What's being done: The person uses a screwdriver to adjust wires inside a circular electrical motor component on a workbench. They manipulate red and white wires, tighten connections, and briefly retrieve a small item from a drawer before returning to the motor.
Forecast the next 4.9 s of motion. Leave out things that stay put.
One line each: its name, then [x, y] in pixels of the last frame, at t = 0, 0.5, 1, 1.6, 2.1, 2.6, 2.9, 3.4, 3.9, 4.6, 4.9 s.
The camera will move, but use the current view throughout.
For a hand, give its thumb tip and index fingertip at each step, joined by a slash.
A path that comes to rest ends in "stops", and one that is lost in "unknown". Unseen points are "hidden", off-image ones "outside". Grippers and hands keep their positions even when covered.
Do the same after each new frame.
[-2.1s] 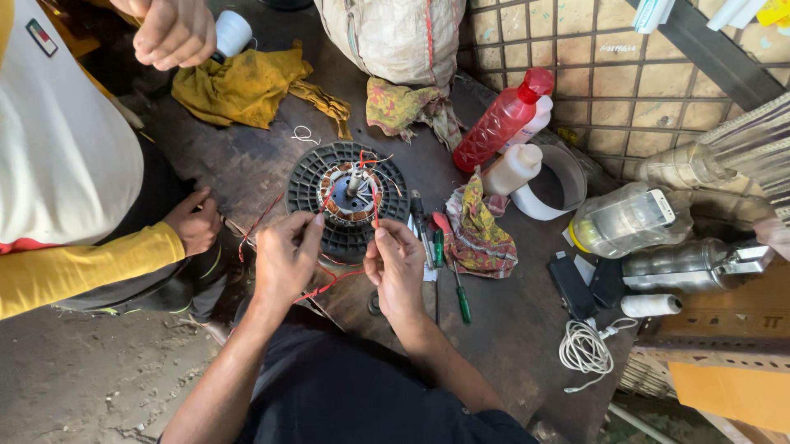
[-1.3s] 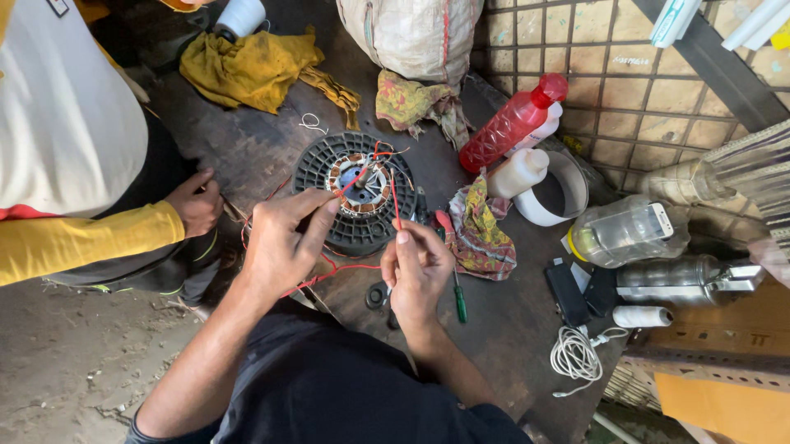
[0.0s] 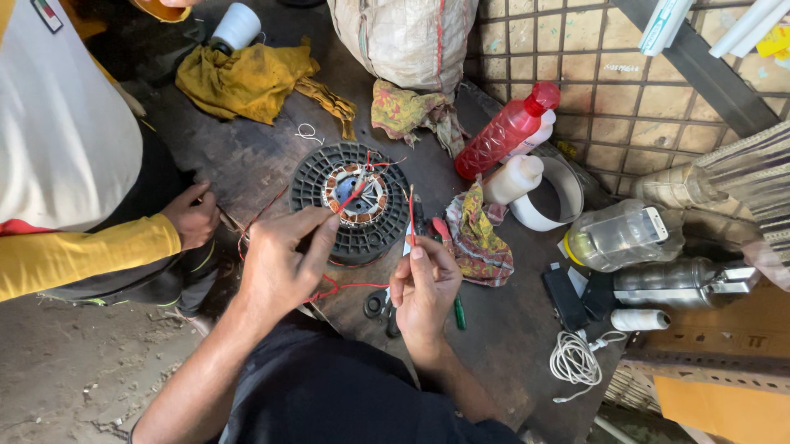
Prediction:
red twin-lead test wire: [334, 287] [338, 290] [338, 287] [342, 286] [345, 279] [346, 279] [348, 278] [344, 277] [340, 283] [347, 275] [349, 278]
left hand: [334, 221]/[334, 214] [349, 213]/[346, 210] [328, 208]/[326, 210] [341, 215]/[341, 211] [343, 213]/[342, 213] [341, 212]/[343, 211] [344, 214]/[343, 215] [339, 222]/[342, 220] [343, 232]/[349, 227] [332, 211]/[332, 215] [334, 211]/[334, 217]
right hand: [417, 250]/[407, 243] [418, 258]/[407, 251] [416, 244]/[411, 232] [398, 243]/[392, 226] [402, 231]/[395, 216] [403, 227]/[396, 214] [399, 225]/[393, 210] [405, 217]/[403, 213] [400, 221]/[399, 220] [410, 223]/[408, 221] [411, 226]/[409, 226]

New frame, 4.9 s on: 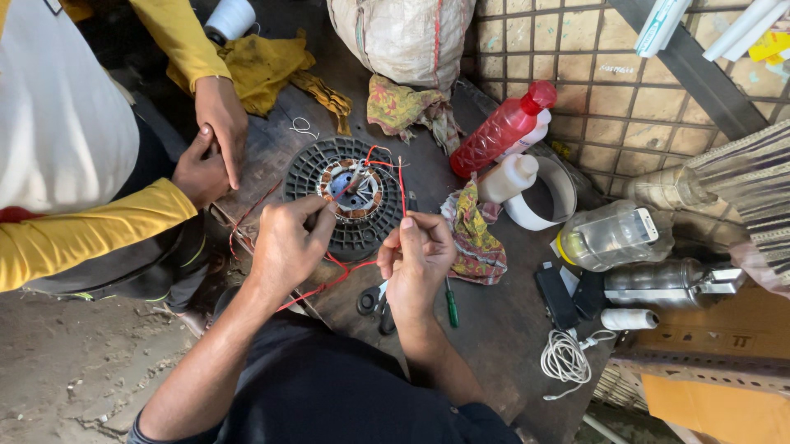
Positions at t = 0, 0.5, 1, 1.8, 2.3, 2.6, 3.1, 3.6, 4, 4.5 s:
red twin-lead test wire: [343, 274] [344, 283] [340, 285] [340, 268] [307, 280] [285, 267] outside outside [1, 388] [1, 425]
left hand: [329, 205]/[329, 211] [329, 206]/[330, 205] [331, 205]/[331, 208] [327, 203]/[324, 209] [313, 240]/[325, 246] [276, 278]/[289, 277] [187, 110]/[191, 134] [249, 66]/[239, 102] [248, 81]/[237, 111] [247, 78]/[237, 108]
right hand: [408, 222]/[406, 221] [419, 240]/[417, 238] [410, 248]/[411, 245] [401, 226]/[398, 211] [362, 258]/[368, 241] [300, 285]/[301, 275] [279, 303]/[272, 279] [292, 316]/[287, 297] [294, 309]/[288, 293] [289, 304]/[282, 287]

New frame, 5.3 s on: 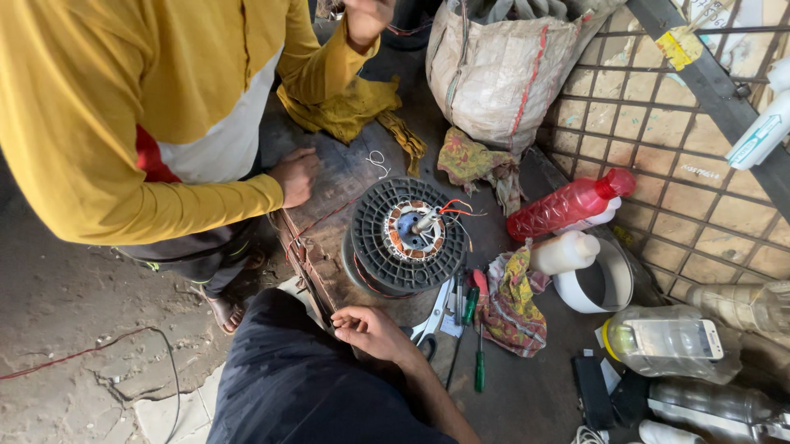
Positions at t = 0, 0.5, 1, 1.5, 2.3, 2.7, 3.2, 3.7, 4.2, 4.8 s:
red twin-lead test wire: [68, 358] [69, 370] [57, 380] hidden hidden hidden hidden hidden hidden hidden
copper-wound motor stator: [413, 231] [413, 231] [413, 231] [413, 231] [413, 231] [414, 245] [406, 241] [407, 240] [403, 221] [398, 244]
black-handled scissors: [431, 324] [431, 324] [431, 324] [431, 324] [431, 324] [431, 324] [431, 324] [431, 324] [431, 324] [415, 339]
left hand: [349, 116]/[333, 141] [324, 144]/[319, 167] [304, 153]/[309, 172] [276, 151]/[291, 161] [190, 273]/[176, 252] [429, 279]/[430, 209] [422, 279]/[425, 215] [421, 276]/[425, 211] [412, 242]/[413, 178] [407, 281]/[408, 209]
right hand: [321, 330]/[318, 313] [324, 333]/[319, 317] [324, 336]/[320, 319] [326, 338]/[323, 320] [348, 314]/[343, 306] [392, 336]/[404, 313] [460, 324]/[465, 307] [472, 304]/[481, 287] [439, 273]/[445, 249] [407, 308]/[417, 309]

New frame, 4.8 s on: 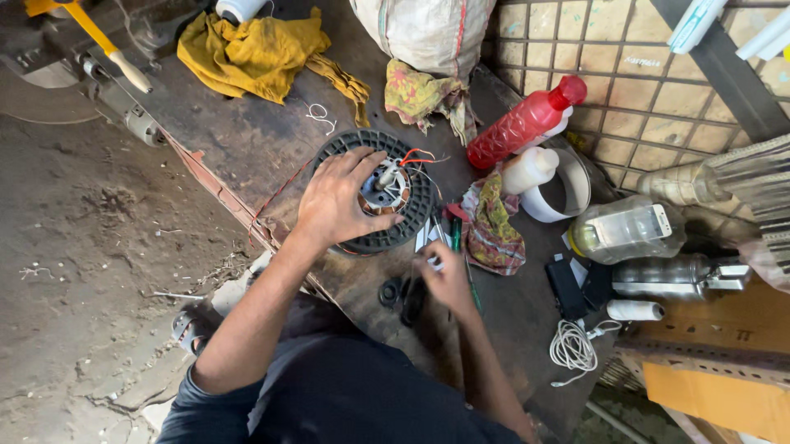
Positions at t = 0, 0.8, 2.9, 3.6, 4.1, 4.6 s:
copper-wound motor stator: [379, 189] [391, 181] hidden [375, 223] [397, 197] [418, 211]
black ribbed plastic spool: [372, 194] [372, 194] [372, 194] [372, 194] [372, 194] [401, 212]
small white paper square: [434, 261] [391, 271] [391, 293] [391, 293] [391, 293] [411, 291]
black-handled scissors: [412, 274] [456, 274] stops
thin white stick: hidden hidden hidden [421, 428] [359, 303] [410, 283]
right hand: [403, 247]/[413, 246] [390, 259]/[397, 255] outside [418, 427]/[424, 414] [363, 305]/[364, 296] [405, 304]/[412, 281]

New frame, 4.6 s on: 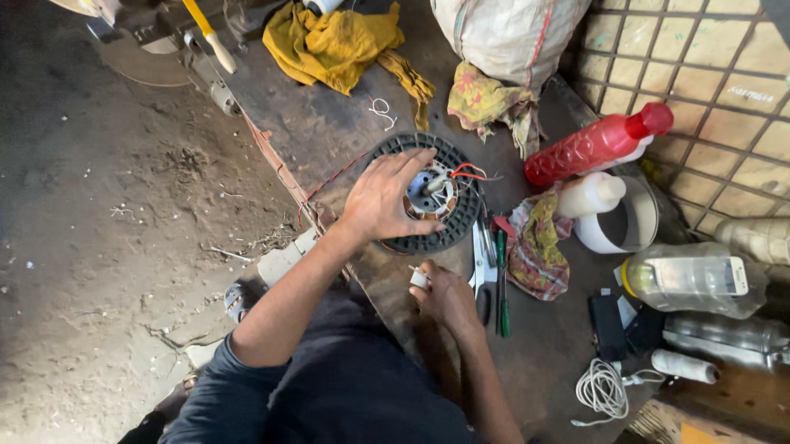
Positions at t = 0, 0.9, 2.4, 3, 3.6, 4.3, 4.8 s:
copper-wound motor stator: [427, 194] [409, 156] [407, 166] stops
black ribbed plastic spool: [420, 197] [403, 163] [403, 166] stops
thin white stick: [416, 270] hidden [418, 272] [405, 269] [419, 264] [418, 262] [493, 284]
left hand: [438, 226]/[432, 147] [432, 188]/[415, 111] [428, 198]/[411, 122] stops
right hand: [407, 290]/[418, 268] [392, 204]/[401, 184] [409, 285]/[415, 274] [409, 277]/[409, 273] [403, 287]/[420, 273] [399, 286]/[420, 272] [476, 252]/[454, 256]

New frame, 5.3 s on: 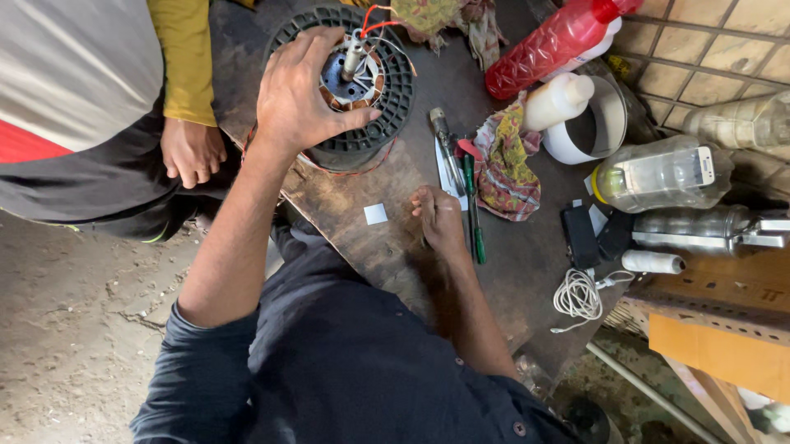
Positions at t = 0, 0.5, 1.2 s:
thin white stick: [443, 207] [330, 243] [119, 309]
left hand: [379, 115]/[346, 24] [383, 114]/[341, 12] outside
right hand: [414, 172]/[406, 186] [406, 186]/[396, 191] [123, 353]/[135, 343]

